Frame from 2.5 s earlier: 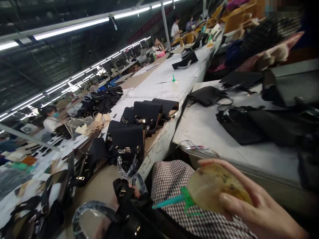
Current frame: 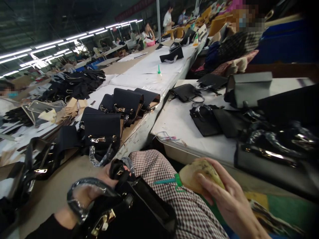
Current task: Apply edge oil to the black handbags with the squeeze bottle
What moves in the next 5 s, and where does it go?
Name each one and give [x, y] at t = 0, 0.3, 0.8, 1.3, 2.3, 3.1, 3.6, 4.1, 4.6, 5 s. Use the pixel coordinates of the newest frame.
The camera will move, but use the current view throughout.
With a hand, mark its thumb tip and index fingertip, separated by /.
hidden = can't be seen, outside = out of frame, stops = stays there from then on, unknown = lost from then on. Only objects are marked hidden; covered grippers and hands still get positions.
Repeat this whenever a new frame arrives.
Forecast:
yellowish squeeze bottle with green nozzle: [198, 177] [197, 173] [176, 159] [185, 172] [190, 171] [197, 174] [187, 161] [172, 154] [173, 159] [176, 165]
black handbag with gold clasp and wrapped handles: hidden [138, 199] [139, 198] [139, 202] [139, 204] [130, 199] [142, 188] [137, 188] [137, 191] [137, 195]
right hand: [199, 173]/[198, 163] [196, 170]/[197, 162] [171, 162]/[174, 149] [178, 176]/[179, 162] [185, 178]/[187, 160] [192, 174]/[193, 164] [184, 161]/[187, 152] [168, 154]/[171, 147] [169, 159]/[171, 153] [172, 164]/[175, 159]

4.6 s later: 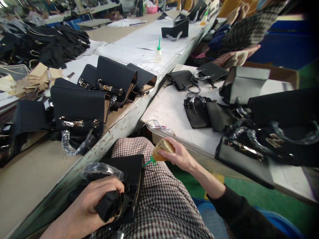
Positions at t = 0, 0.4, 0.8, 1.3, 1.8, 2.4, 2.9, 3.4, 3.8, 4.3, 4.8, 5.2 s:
yellowish squeeze bottle with green nozzle: [163, 151] [166, 157] [167, 166] [174, 183] [173, 181] [173, 170] [197, 177] [176, 229] [186, 232] [141, 191] [154, 190] [170, 179]
black handbag with gold clasp and wrapped handles: [120, 187] [119, 192] [120, 194] [120, 193] [121, 193] [122, 190] [97, 211] [120, 180] [121, 191] [105, 190] [110, 195] [81, 228]
left hand: [115, 202]/[118, 205] [117, 210]/[119, 213] [119, 214]/[122, 218] [121, 211]/[123, 214] [121, 212]/[124, 213] [121, 208]/[126, 208] [102, 159]/[96, 135] [103, 155]/[99, 146] [101, 164]/[94, 153] [97, 188]/[97, 158] [118, 203]/[116, 185] [66, 204]/[75, 200]
right hand: [159, 150]/[161, 144] [162, 156]/[165, 151] [163, 163]/[166, 161] [172, 178]/[170, 173] [170, 178]/[169, 174] [170, 167]/[172, 160] [201, 162]/[182, 170] [175, 204]/[154, 212] [187, 205]/[162, 204] [143, 171]/[132, 173] [158, 166]/[142, 174] [177, 168]/[163, 168]

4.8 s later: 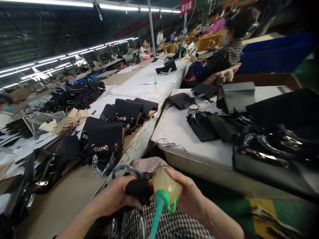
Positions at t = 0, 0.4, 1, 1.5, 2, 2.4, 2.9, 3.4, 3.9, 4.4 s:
yellowish squeeze bottle with green nozzle: [167, 186] [177, 178] [177, 176] [174, 182] [166, 186] [179, 179] [176, 188] [183, 191] [184, 173] [177, 169]
black handbag with gold clasp and wrapped handles: [137, 196] [121, 219] [133, 214] [135, 220] [129, 222] [129, 220] [130, 218] [133, 213] [139, 212] [140, 213]
left hand: [143, 207]/[139, 194] [112, 198]/[113, 202] [122, 190]/[124, 189] [118, 195]/[121, 189] [120, 191]/[119, 190] [122, 192]/[119, 190] [121, 190]/[122, 189] [130, 183]/[130, 181] [147, 176]/[147, 173] [146, 176]/[147, 174]
right hand: [167, 168]/[157, 177] [179, 167]/[172, 172] [176, 174]/[175, 162] [172, 185]/[173, 167] [164, 195]/[165, 169] [179, 177]/[178, 164] [174, 194]/[178, 171] [183, 200]/[183, 171] [181, 174]/[182, 162] [173, 171]/[176, 160]

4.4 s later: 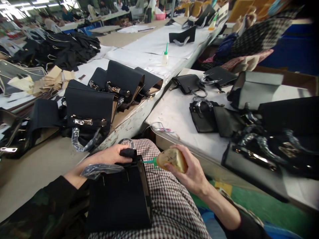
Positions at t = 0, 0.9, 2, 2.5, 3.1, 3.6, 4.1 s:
yellowish squeeze bottle with green nozzle: [171, 161] [174, 185] [169, 165] [174, 168] [171, 183] [170, 203] [174, 190]
black handbag with gold clasp and wrapped handles: [120, 197] [121, 197] [117, 184] [115, 185] [116, 193] [115, 195] [116, 196]
left hand: [133, 161]/[135, 157] [136, 162]/[136, 158] [111, 192]/[111, 192] [105, 204]/[113, 202] [103, 223]/[112, 221] [101, 226]/[111, 222] [103, 223]/[112, 221]
right hand: [166, 162]/[171, 150] [169, 187]/[170, 175] [166, 166]/[171, 155] [171, 166]/[174, 160] [168, 178]/[171, 177] [168, 197]/[167, 194] [170, 185]/[171, 180]

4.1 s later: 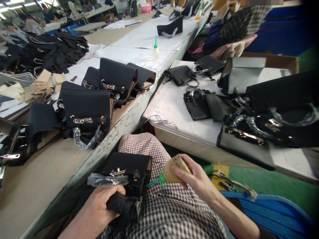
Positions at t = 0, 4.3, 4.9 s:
yellowish squeeze bottle with green nozzle: [176, 170] [195, 76] [210, 64]
right hand: [172, 166]/[172, 163] [201, 74]/[193, 77] [217, 57]/[213, 57]

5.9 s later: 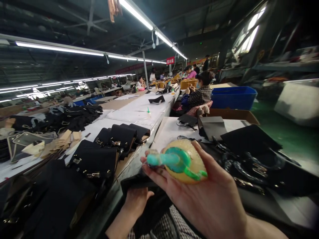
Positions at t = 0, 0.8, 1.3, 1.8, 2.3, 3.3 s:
yellowish squeeze bottle with green nozzle: [183, 161] [168, 166] [165, 167] [188, 192] [184, 211] [189, 209]
black handbag with wrapped handles: [147, 199] [146, 210] [144, 203] [141, 200] [150, 228] [148, 221]

